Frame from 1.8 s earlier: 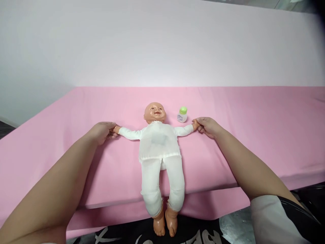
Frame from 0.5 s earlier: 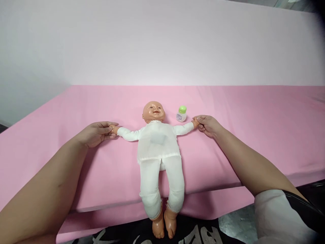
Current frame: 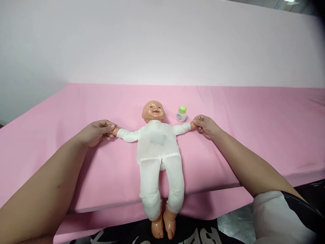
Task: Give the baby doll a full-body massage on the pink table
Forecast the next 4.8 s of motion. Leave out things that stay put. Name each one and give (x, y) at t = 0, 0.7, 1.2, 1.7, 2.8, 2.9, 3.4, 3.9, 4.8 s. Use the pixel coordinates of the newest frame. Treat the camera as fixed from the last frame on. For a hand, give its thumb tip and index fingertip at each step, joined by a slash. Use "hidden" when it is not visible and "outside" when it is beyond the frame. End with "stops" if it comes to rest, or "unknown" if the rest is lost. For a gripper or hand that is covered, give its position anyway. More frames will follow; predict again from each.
left hand: (116, 128)/(114, 128) (113, 130)/(116, 125) (114, 125)/(114, 126) (112, 129)/(116, 124) (113, 128)/(117, 122) (114, 129)/(116, 124) (115, 124)/(117, 127) (120, 131)/(122, 122) (146, 142)/(152, 136)
right hand: (191, 122)/(196, 122) (195, 122)/(196, 118) (192, 120)/(198, 121) (194, 118)/(197, 119) (193, 123)/(194, 120) (193, 126)/(194, 121) (192, 119)/(194, 123) (192, 124)/(189, 119) (172, 138)/(163, 133)

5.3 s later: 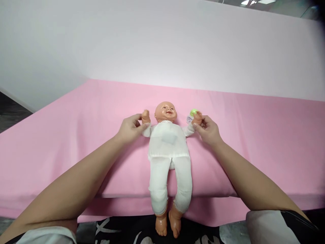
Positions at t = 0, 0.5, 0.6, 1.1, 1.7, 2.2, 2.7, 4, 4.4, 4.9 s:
left hand: (148, 125)/(147, 123) (145, 119)/(143, 118) (150, 124)/(147, 116) (157, 136)/(160, 127) (145, 118)/(141, 116) (159, 138)/(166, 130) (141, 119)/(138, 120) (143, 120)/(139, 123) (150, 124)/(149, 118) (154, 131)/(156, 121)
right hand: (193, 124)/(195, 119) (198, 119)/(204, 115) (195, 122)/(200, 115) (184, 134)/(183, 125) (198, 118)/(206, 115) (180, 137)/(177, 131) (197, 120)/(202, 117) (198, 126)/(200, 122) (195, 124)/(200, 112) (188, 131)/(188, 119)

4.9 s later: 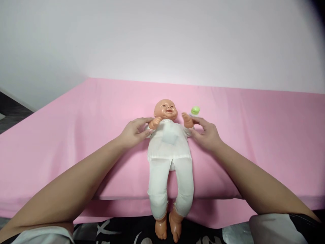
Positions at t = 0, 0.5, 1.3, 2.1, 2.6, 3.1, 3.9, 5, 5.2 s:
left hand: (153, 130)/(155, 120) (139, 119)/(138, 117) (152, 130)/(154, 118) (154, 132)/(158, 122) (154, 131)/(157, 121) (134, 123)/(134, 118) (156, 185)/(171, 191) (173, 201)/(180, 182) (177, 197)/(181, 194)
right hand: (189, 129)/(189, 117) (202, 122)/(205, 117) (192, 126)/(193, 113) (191, 128)/(190, 116) (187, 129)/(183, 119) (202, 122)/(205, 119) (202, 122)/(205, 117) (204, 118)/(210, 111) (204, 123)/(208, 119)

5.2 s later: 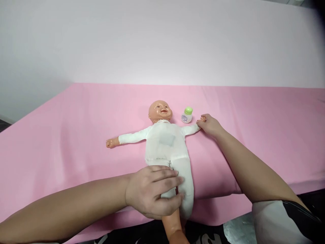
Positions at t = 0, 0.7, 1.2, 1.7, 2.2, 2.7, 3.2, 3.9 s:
left hand: (177, 202)/(180, 199) (163, 154)/(165, 137) (180, 197)/(182, 196) (165, 164)/(167, 144) (170, 174)/(175, 166) (171, 180)/(175, 171) (163, 162)/(165, 144) (171, 192)/(181, 180)
right hand: (198, 122)/(201, 118) (176, 135)/(168, 129) (197, 120)/(200, 115) (188, 123)/(188, 112) (191, 119)/(196, 106) (197, 118)/(205, 109) (180, 131)/(176, 124) unknown

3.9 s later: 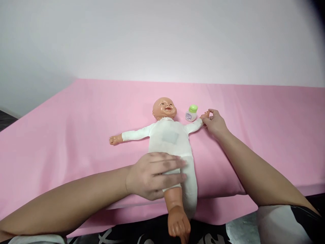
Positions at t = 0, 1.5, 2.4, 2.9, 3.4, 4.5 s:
left hand: (174, 191)/(185, 179) (172, 167)/(176, 150) (175, 203)/(187, 193) (167, 149)/(168, 132) (169, 162)/(174, 145) (164, 148)/(166, 139)

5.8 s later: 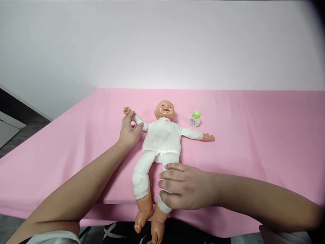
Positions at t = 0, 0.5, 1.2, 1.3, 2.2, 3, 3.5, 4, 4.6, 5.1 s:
left hand: (142, 124)/(136, 112) (158, 141)/(162, 130) (137, 121)/(133, 113) (137, 121)/(131, 113) (153, 131)/(152, 122) (152, 132)/(159, 123) (151, 134)/(161, 124) (139, 122)/(115, 110) (160, 141)/(163, 123) (148, 123)/(145, 112)
right hand: (166, 198)/(164, 196) (178, 140)/(168, 131) (166, 213)/(163, 202) (164, 212)/(163, 204) (170, 154)/(165, 146) (171, 170)/(165, 165) (172, 146)/(169, 141) (164, 208)/(162, 203) (170, 152)/(166, 141) (168, 175)/(166, 167)

